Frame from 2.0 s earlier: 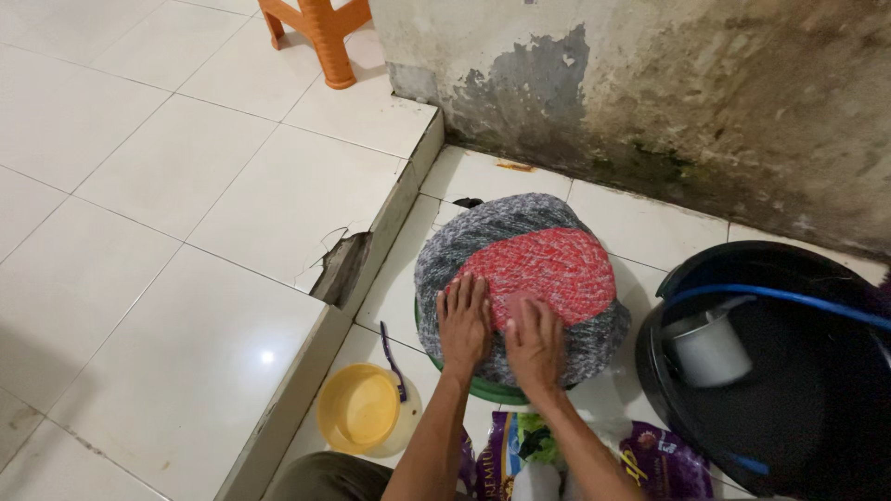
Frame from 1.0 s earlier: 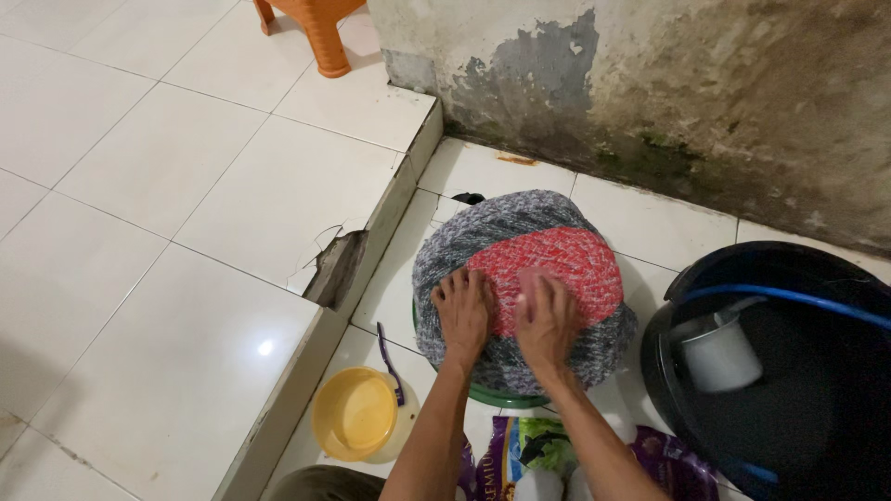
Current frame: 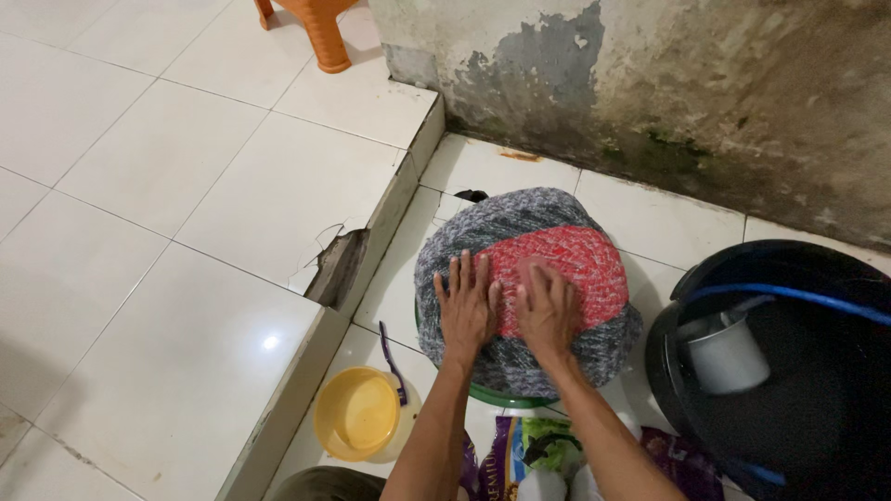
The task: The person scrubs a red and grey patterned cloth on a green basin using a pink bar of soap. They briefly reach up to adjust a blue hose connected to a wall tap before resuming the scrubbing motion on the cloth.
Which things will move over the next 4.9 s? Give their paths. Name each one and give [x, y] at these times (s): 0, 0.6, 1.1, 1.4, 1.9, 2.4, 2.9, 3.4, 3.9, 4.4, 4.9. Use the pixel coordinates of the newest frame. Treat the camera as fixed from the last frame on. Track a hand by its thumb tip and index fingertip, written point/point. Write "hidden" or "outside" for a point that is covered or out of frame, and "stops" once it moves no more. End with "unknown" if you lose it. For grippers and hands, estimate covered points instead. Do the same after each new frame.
pink bar of soap: [536, 277] [522, 271] [517, 267] [530, 258] [516, 253] [524, 240] [543, 232] [524, 233] [511, 231] [503, 220] [511, 210]
left hand: [496, 284]/[482, 255] [491, 272]/[482, 256] [490, 265]/[479, 241] [487, 262]/[480, 242] [490, 266]/[486, 236] [488, 265]/[484, 235] [488, 267]/[484, 235] [488, 263]/[484, 233] [483, 252]/[481, 224] stops
right hand: [520, 289]/[532, 266] [508, 281]/[521, 256] [502, 275]/[516, 251] [515, 270]/[527, 245] [501, 264]/[514, 240] [509, 251]/[526, 230] [526, 239]/[543, 219] [510, 243]/[525, 223] [497, 242]/[510, 221] [489, 230]/[502, 212] [498, 222]/[512, 201]

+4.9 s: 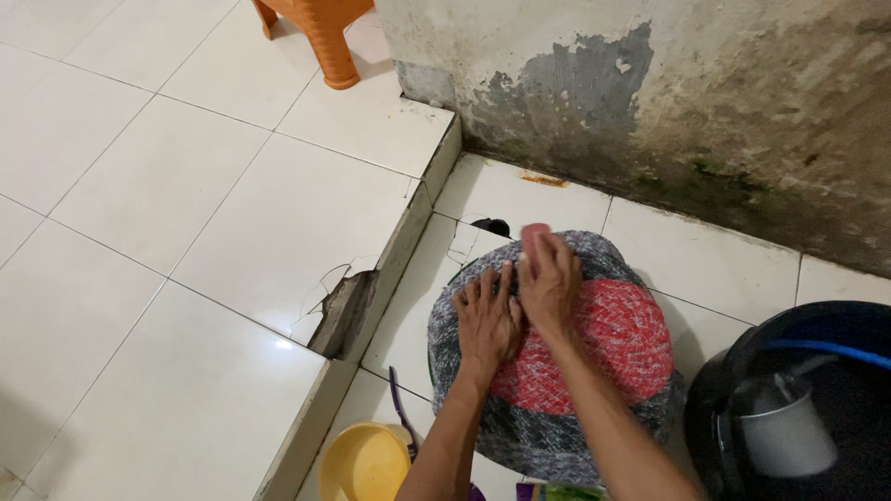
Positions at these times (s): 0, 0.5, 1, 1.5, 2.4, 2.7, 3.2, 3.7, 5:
red and grey patterned cloth: [554, 354] [554, 352] [554, 349] [555, 341] [564, 342] [559, 333] [557, 335] [563, 337] [568, 335]
pink bar of soap: [539, 246] [559, 244] [569, 274] [556, 308] [594, 332] [557, 350] [588, 349] [599, 366] [614, 402]
left hand: [514, 301]/[505, 264] [512, 301]/[505, 264] [512, 295]/[502, 264] [522, 304]/[502, 269] [537, 348]/[521, 312] [532, 348]/[523, 318] [541, 354]/[521, 322] [549, 370]/[529, 334] [547, 390]/[538, 357]
right hand: [524, 260]/[539, 236] [543, 253]/[560, 230] [551, 284]/[568, 259] [539, 324]/[552, 299] [575, 342]/[593, 316] [542, 366]/[554, 339] [572, 363]/[588, 336] [580, 381]/[596, 352] [595, 418]/[615, 388]

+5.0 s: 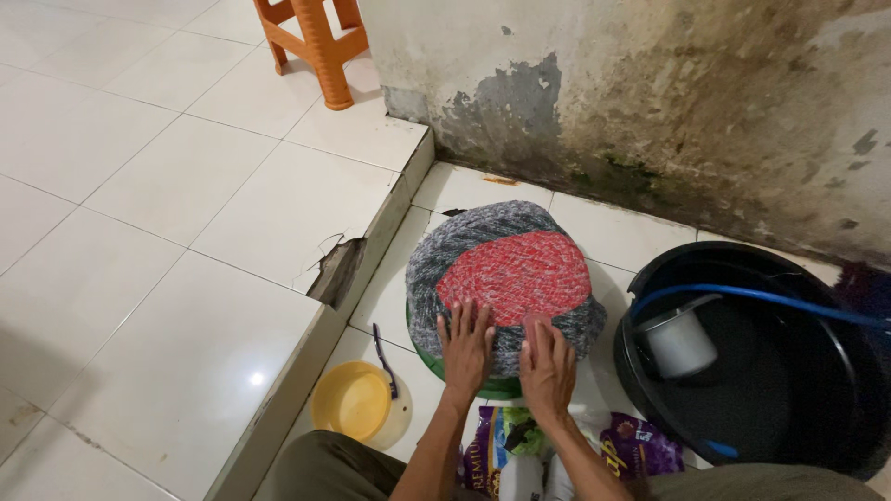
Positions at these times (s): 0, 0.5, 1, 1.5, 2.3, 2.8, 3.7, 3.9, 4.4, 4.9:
pink bar of soap: [539, 331] [543, 332] [513, 321] [528, 308] [511, 306] [493, 312] [524, 315] [508, 324] [525, 327] [516, 337]
left hand: [490, 330]/[483, 305] [484, 332]/[451, 307] [487, 317]/[437, 293] [444, 306]/[415, 300] [409, 300]/[397, 300] [464, 310]/[454, 283] [466, 311]/[462, 291] [471, 318]/[458, 292] [475, 321]/[467, 301] [479, 324]/[466, 298]
right hand: [526, 345]/[539, 320] [529, 343]/[541, 319] [503, 335]/[510, 310] [513, 321]/[527, 299] [497, 320]/[510, 297] [480, 325]/[488, 301] [510, 329]/[522, 304] [495, 339]/[507, 314] [511, 340]/[523, 314] [503, 353]/[512, 327]

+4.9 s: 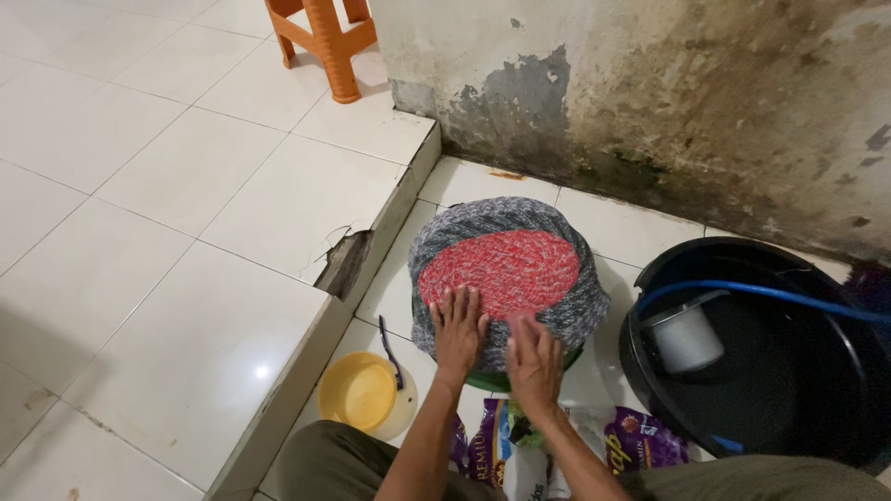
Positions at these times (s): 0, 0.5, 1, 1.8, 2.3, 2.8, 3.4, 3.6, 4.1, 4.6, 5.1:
pink bar of soap: [523, 328] [504, 341] [508, 336] [518, 308] [503, 305] [508, 296] [520, 282] [506, 282] [507, 276] [523, 267] [523, 263]
left hand: [486, 315]/[473, 288] [484, 317]/[474, 289] [481, 316]/[474, 291] [480, 301]/[469, 275] [477, 291]/[467, 268] [481, 287]/[470, 273] [482, 288]/[473, 263] [481, 288]/[474, 263] [473, 276]/[469, 253] [473, 270]/[468, 247] [472, 264]/[466, 241]
right hand: [510, 344]/[520, 318] [492, 359]/[505, 330] [496, 353]/[511, 328] [506, 327]/[516, 302] [492, 320]/[503, 295] [496, 310]/[508, 285] [506, 294]/[520, 272] [496, 296]/[505, 273] [494, 287]/[502, 264] [508, 279]/[517, 256] [508, 275]/[513, 252]

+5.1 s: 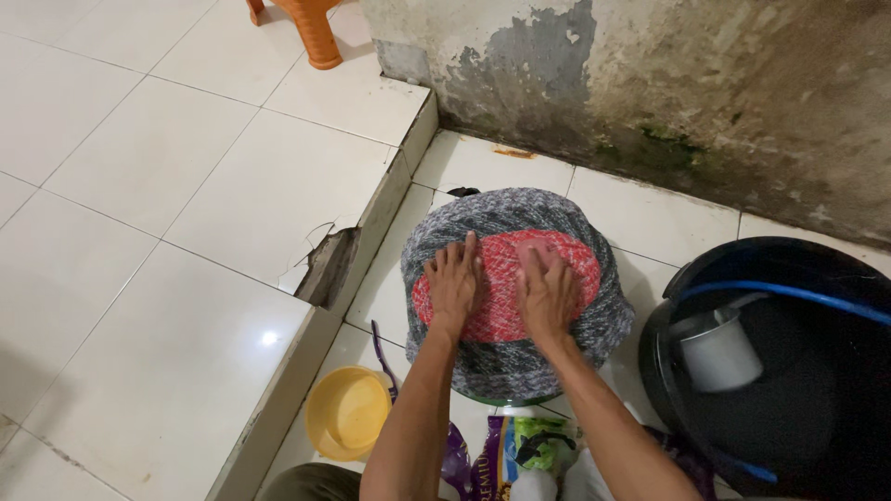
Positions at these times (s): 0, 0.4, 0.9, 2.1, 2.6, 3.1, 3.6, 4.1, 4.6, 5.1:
pink bar of soap: [536, 260] [502, 256] [523, 244] [540, 225] [526, 224] [509, 222] [502, 215] [524, 206] [532, 196] [517, 194]
left hand: [477, 259]/[470, 233] [477, 252]/[468, 225] [483, 249]/[468, 223] [476, 242]/[470, 214] [483, 234]/[474, 216] [483, 236]/[477, 209] [481, 234]/[478, 215] [484, 221]/[476, 216] [482, 224]/[478, 206] [477, 225]/[480, 203]
right hand: [519, 274]/[525, 248] [490, 273]/[499, 246] [508, 257]/[520, 232] [522, 234]/[536, 209] [512, 236]/[522, 211] [497, 237]/[504, 215] [488, 226]/[496, 201] [508, 216]/[522, 194] [517, 205]/[529, 182] [503, 206]/[504, 188]

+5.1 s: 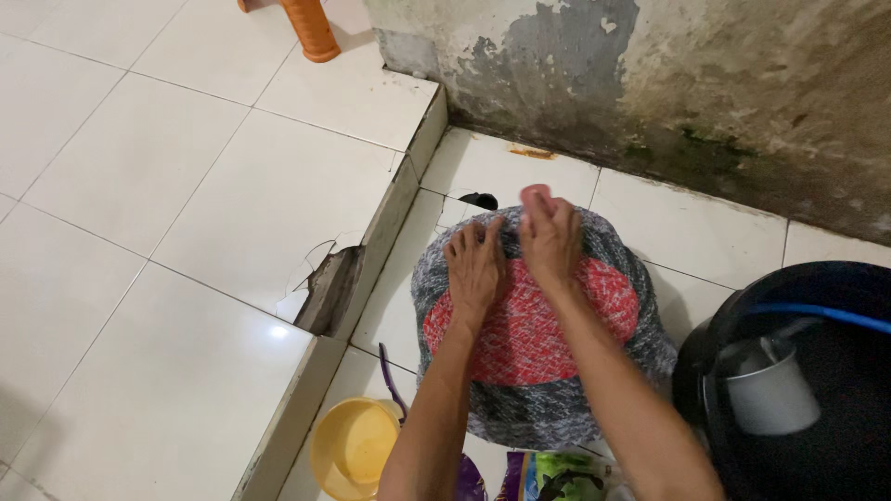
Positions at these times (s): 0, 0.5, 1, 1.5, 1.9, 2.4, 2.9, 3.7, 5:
pink bar of soap: [539, 206] [525, 237] [540, 256] [571, 259] [554, 279] [542, 295] [564, 300] [549, 325] [564, 351]
left hand: [494, 243]/[498, 219] [504, 249]/[497, 223] [517, 270]/[494, 233] [519, 273]/[502, 242] [515, 286]/[503, 259] [516, 299]/[507, 274] [523, 309]/[507, 275] [524, 325]/[509, 289] [536, 353]/[522, 318]
right hand: [523, 220]/[524, 199] [511, 253]/[519, 226] [524, 268]/[532, 241] [550, 272]/[563, 243] [533, 293]/[544, 264] [526, 310]/[534, 283] [544, 315]/[555, 287] [533, 344]/[543, 315] [549, 367]/[560, 336]

